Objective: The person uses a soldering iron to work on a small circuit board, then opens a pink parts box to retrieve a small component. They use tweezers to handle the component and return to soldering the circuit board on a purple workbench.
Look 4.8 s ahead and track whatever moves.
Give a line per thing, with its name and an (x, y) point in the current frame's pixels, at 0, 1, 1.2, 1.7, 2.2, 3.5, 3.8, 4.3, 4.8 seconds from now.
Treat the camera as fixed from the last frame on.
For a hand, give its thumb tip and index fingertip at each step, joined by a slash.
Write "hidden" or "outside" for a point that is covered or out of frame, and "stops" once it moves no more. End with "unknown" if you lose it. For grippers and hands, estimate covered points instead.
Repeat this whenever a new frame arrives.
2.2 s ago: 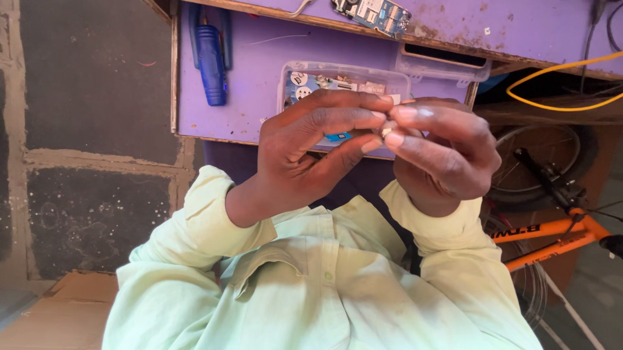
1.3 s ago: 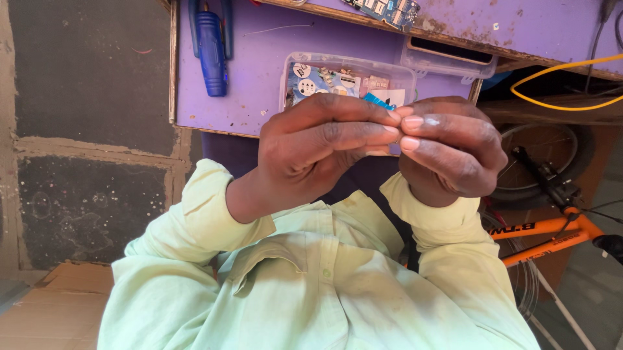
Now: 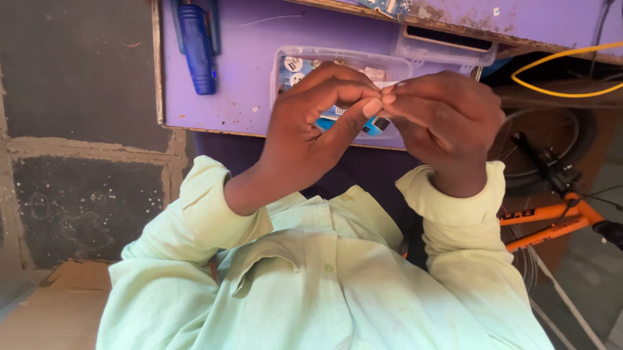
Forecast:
phone circuit board: (386, 6) (391, 11) (378, 19) (377, 29) hidden hidden (355, 26) stops
tiny metal component: (381, 93) (406, 84) (405, 79) (399, 86) (403, 86) hidden hidden hidden hidden
left hand: (373, 110)/(376, 105) (367, 32)/outside (356, 42)/(370, 17) (361, 49)/(371, 20) (353, 73)/(349, 65) (358, 99)/(363, 83) (356, 100)/(357, 91) (354, 96)/(354, 87) (340, 86)/(343, 80)
right hand: (383, 98)/(390, 99) (406, 87)/(413, 81) (406, 85)/(412, 79) (401, 86)/(412, 79) (407, 88)/(417, 78) (357, 121)/(362, 117) stops

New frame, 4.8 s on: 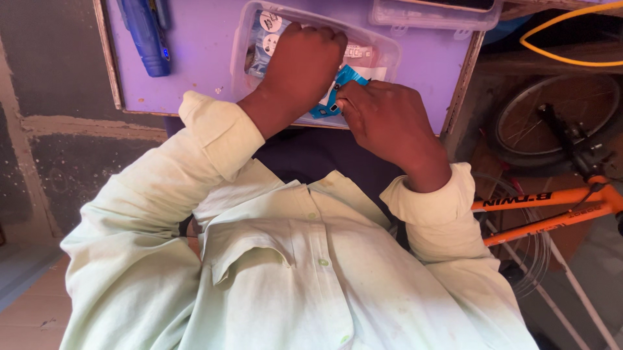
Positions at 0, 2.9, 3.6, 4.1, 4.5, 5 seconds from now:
clear plastic parts box: (315, 66) (338, 59) stops
left hand: (327, 60)/(330, 52) (343, 106)/(351, 84) (347, 107)/(362, 85) (361, 114)/(376, 90) (346, 110)/(361, 82) (370, 87)/(384, 65)

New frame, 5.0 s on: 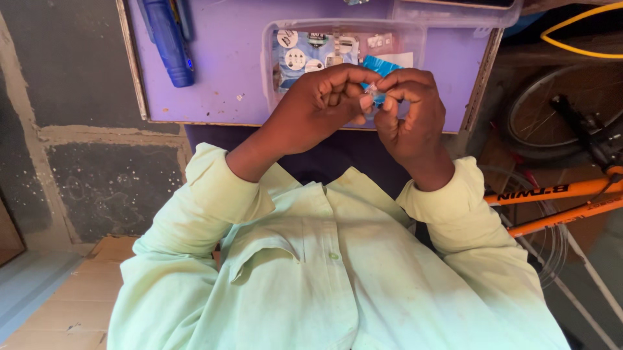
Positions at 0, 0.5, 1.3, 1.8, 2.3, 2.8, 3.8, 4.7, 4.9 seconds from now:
tiny metal component: (373, 89) (380, 93) (374, 92) (375, 88) (379, 93) (383, 98) (402, 79) (393, 95) (392, 109)
left hand: (365, 103)/(380, 81) (367, 106)/(380, 89) (366, 98)/(381, 83) (367, 97)/(383, 77) (362, 125)/(384, 100) (355, 94)/(371, 70) (341, 74)/(347, 50) (376, 107)/(381, 83) (382, 116)/(388, 101)
right hand: (381, 95)/(395, 91) (403, 83)/(411, 81) (374, 101)/(381, 94) (412, 91)/(406, 89) (401, 93)/(378, 85) (413, 92)/(400, 92) (404, 84)/(410, 71) (397, 95)/(419, 85) (398, 110)/(420, 103)

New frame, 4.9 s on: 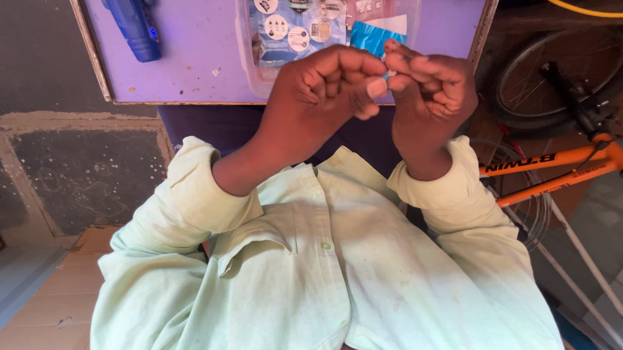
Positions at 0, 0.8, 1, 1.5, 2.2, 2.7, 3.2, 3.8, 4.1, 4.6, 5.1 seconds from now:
clear plastic parts box: (327, 39) (327, 39) (327, 39) (327, 39) (327, 39) (345, 41) (245, 104) (249, 106) (249, 109) (248, 110) (307, 79)
pink plastic lid: hidden hidden hidden hidden hidden hidden (335, 34) (335, 34) (335, 34) (383, 46) (446, 74)
tiny metal component: (388, 75) (389, 83) (389, 85) (375, 92) hidden hidden hidden hidden hidden hidden hidden
left hand: (377, 86)/(382, 67) (375, 91)/(377, 86) (375, 93)/(380, 88) (363, 97)/(372, 94) (253, 77)/(246, 77) (227, 51)/(222, 52) (127, 77)/(130, 75) (161, 110)/(150, 95) (155, 107)/(148, 91) (150, 106)/(149, 91) (215, 66)/(211, 48)
right hand: (395, 75)/(420, 63) (393, 86)/(421, 71) (397, 87)/(423, 70) (370, 92)/(398, 87) (435, 27)/(455, 19) (410, 44)/(410, 34) (327, 99)/(338, 78) (326, 101)/(336, 72) (347, 101)/(349, 61) (413, 96)/(405, 94) (509, 121)/(518, 116)

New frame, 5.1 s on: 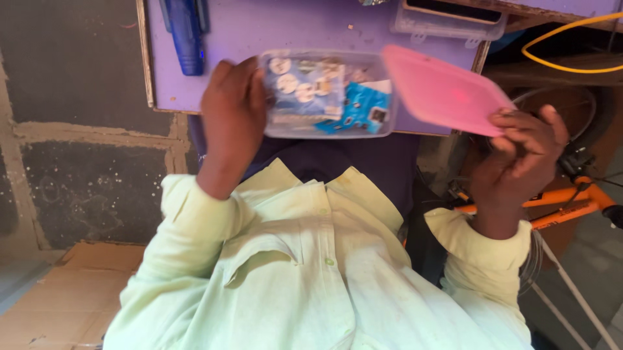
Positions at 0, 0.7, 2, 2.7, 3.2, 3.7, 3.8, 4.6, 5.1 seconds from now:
clear plastic parts box: (328, 94) (341, 93) (341, 84) (336, 85) (339, 85) (334, 77) (334, 77) (333, 89) (331, 97)
pink plastic lid: (450, 92) (345, 98) (344, 90) (338, 95) (339, 98) (335, 94) (334, 93) (333, 99) (331, 102)
left hand: (255, 73)/(255, 59) (278, 103)/(278, 88) (278, 104)/(273, 75) (274, 105)/(268, 70) (276, 110)/(256, 60) (272, 107)/(253, 66) (271, 106)/(255, 68) (266, 105)/(259, 67) (265, 102)/(264, 79)
right hand: (502, 131)/(510, 129) (367, 55)/(377, 54) (416, 43)/(410, 33) (402, 64)/(411, 31) (409, 67)/(409, 43) (403, 62)/(417, 23) (402, 57)/(414, 20) (399, 40)/(400, 44) (388, 82)/(390, 62)

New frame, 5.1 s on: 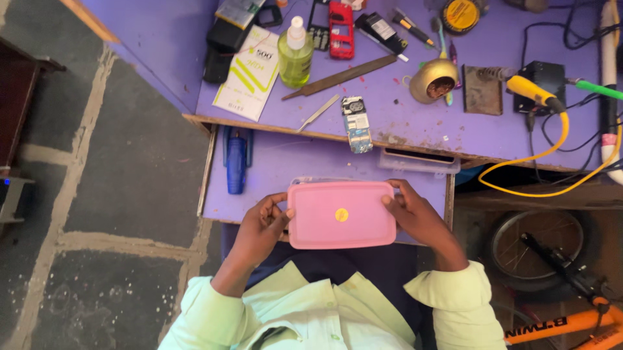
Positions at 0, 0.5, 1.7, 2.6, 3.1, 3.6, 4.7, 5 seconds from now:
clear plastic parts box: (342, 210) (355, 223) hidden hidden hidden hidden hidden hidden
pink plastic lid: (342, 214) (356, 225) hidden hidden hidden hidden hidden hidden
metal tweezers: (318, 113) (318, 113) (318, 113) (309, 114) hidden hidden (435, 213) (456, 242)
left hand: (293, 212)/(293, 197) (289, 218)/(296, 207) (291, 215)/(294, 214) (288, 203)/(291, 198) (296, 182)/(299, 174) (352, 208)/(357, 199) (369, 197)/(368, 187) (377, 198)/(377, 191)
right hand: (383, 200)/(383, 187) (406, 210)/(401, 195) outside (316, 114)/(306, 103) (350, 145)/(351, 140) (382, 206)/(386, 195) (431, 217)/(429, 204) (416, 240)/(440, 224)

